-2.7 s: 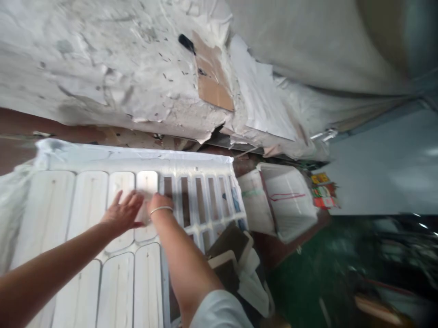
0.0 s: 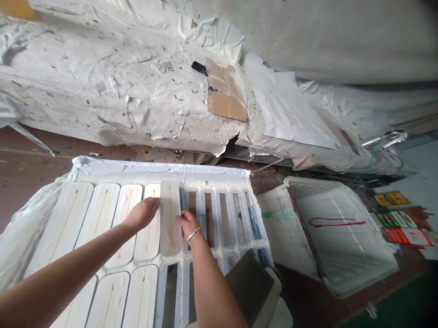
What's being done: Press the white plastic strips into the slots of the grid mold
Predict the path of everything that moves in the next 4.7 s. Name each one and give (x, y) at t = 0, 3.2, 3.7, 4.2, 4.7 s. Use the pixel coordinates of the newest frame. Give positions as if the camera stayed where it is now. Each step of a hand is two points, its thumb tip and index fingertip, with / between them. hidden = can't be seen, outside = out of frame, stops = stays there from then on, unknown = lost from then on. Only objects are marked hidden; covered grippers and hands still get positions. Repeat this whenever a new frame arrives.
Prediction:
white strip with olive zipper pouch: (252, 290) (252, 300) (212, 250) (196, 206) (192, 218)
left hand: (160, 202)/(162, 204) (172, 253)/(177, 216) (173, 253)/(177, 215) (182, 211)/(182, 209) (192, 200)/(184, 207)
right hand: (174, 215)/(177, 216) (255, 290)/(252, 287) (214, 238)/(208, 233) (188, 209)/(200, 203) (195, 216)/(198, 213)

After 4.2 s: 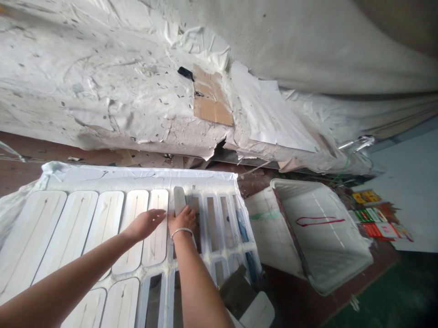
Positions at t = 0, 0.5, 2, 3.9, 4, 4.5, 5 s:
white strip with olive zipper pouch: (181, 211) (177, 224) (182, 225) stops
white strip with olive zipper pouch: hidden hidden hidden (225, 238) (224, 238) (217, 235) (201, 224)
left hand: (165, 218)/(166, 215) (177, 205)/(168, 213) (179, 256)/(180, 219) (186, 212)/(187, 197) (186, 212)/(187, 197) (186, 223)/(187, 207) (200, 223)/(191, 231)
right hand: (173, 214)/(186, 208) (181, 221)/(184, 218) unknown

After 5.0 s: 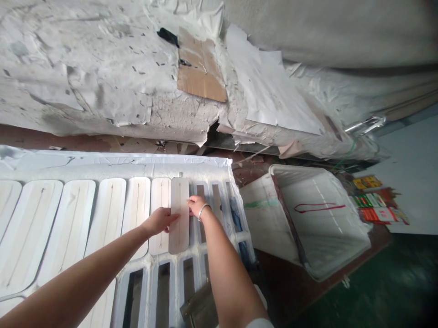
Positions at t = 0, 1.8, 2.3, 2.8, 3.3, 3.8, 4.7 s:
white strip with olive zipper pouch: (179, 215) (191, 213) stops
white strip with olive zipper pouch: hidden outside (247, 313) (217, 285) (202, 247) (215, 268) (217, 216)
left hand: (184, 213)/(176, 222) (183, 232)/(183, 211) outside/(225, 301) (219, 281)/(204, 290) (189, 211)/(193, 199) (183, 211)/(191, 200) (186, 215)/(190, 200)
right hand: (184, 201)/(187, 205) (250, 323)/outside (245, 305)/(237, 310) (214, 313)/(216, 263) (196, 275)/(205, 253) (213, 261)/(217, 267) (215, 210)/(218, 218)

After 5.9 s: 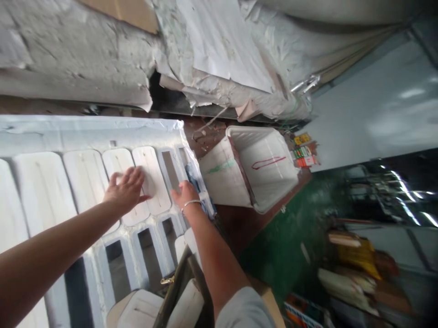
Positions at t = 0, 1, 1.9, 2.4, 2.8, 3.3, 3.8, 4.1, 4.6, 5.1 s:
white strip with olive zipper pouch: (194, 244) (217, 262) (195, 237) (210, 203) (203, 167) (193, 156) (190, 164) (191, 165) (191, 167) (194, 172)
left hand: (151, 195)/(145, 174) (152, 207)/(152, 183) (187, 266)/(192, 231) (209, 218)/(208, 200) (184, 219)/(182, 210) (182, 215)/(181, 204) (177, 207)/(177, 200) (180, 207)/(179, 199) (163, 219)/(162, 210) (132, 273)/(133, 255)
right hand: (174, 192)/(181, 187) (225, 270)/(222, 270) (210, 230)/(213, 239) (200, 195)/(218, 185) (200, 172)/(213, 154) (191, 164)/(202, 144) (185, 169)/(196, 157) (185, 168)/(195, 159) (192, 176)/(195, 166) (227, 238)/(231, 227)

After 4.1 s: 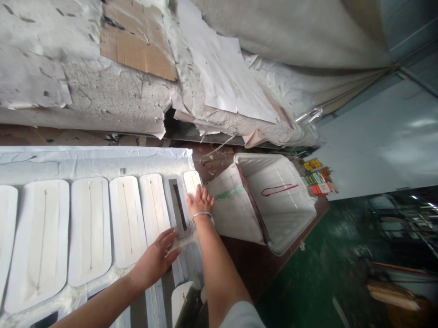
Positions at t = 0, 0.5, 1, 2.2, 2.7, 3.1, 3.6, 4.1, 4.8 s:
white strip with olive zipper pouch: hidden hidden outside outside outside outside (188, 232) (191, 218) (177, 203)
left hand: (178, 246)/(178, 234) (156, 263)/(157, 247) outside/(112, 314) outside outside outside/(163, 312) (175, 278)/(181, 261) (140, 283)/(144, 273) (153, 251)/(155, 243)
right hand: (188, 196)/(199, 186) (195, 205)/(199, 194) (234, 292)/(239, 275) outside outside outside/(211, 283) (185, 271)/(197, 229) (195, 233)/(187, 213) (170, 217)/(188, 200)

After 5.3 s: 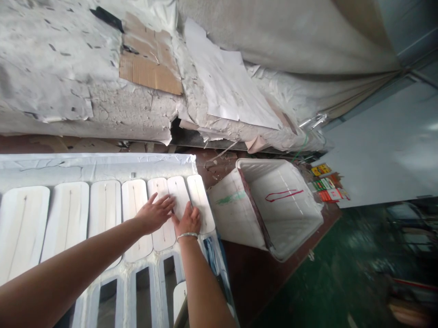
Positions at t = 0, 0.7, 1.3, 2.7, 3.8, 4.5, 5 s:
white strip with olive zipper pouch: (181, 205) (182, 207) (183, 208) hidden hidden (172, 210) (172, 210)
left hand: (170, 216)/(176, 205) (180, 212)/(182, 196) (184, 213)/(185, 195) (181, 205)/(180, 184) outside outside unknown

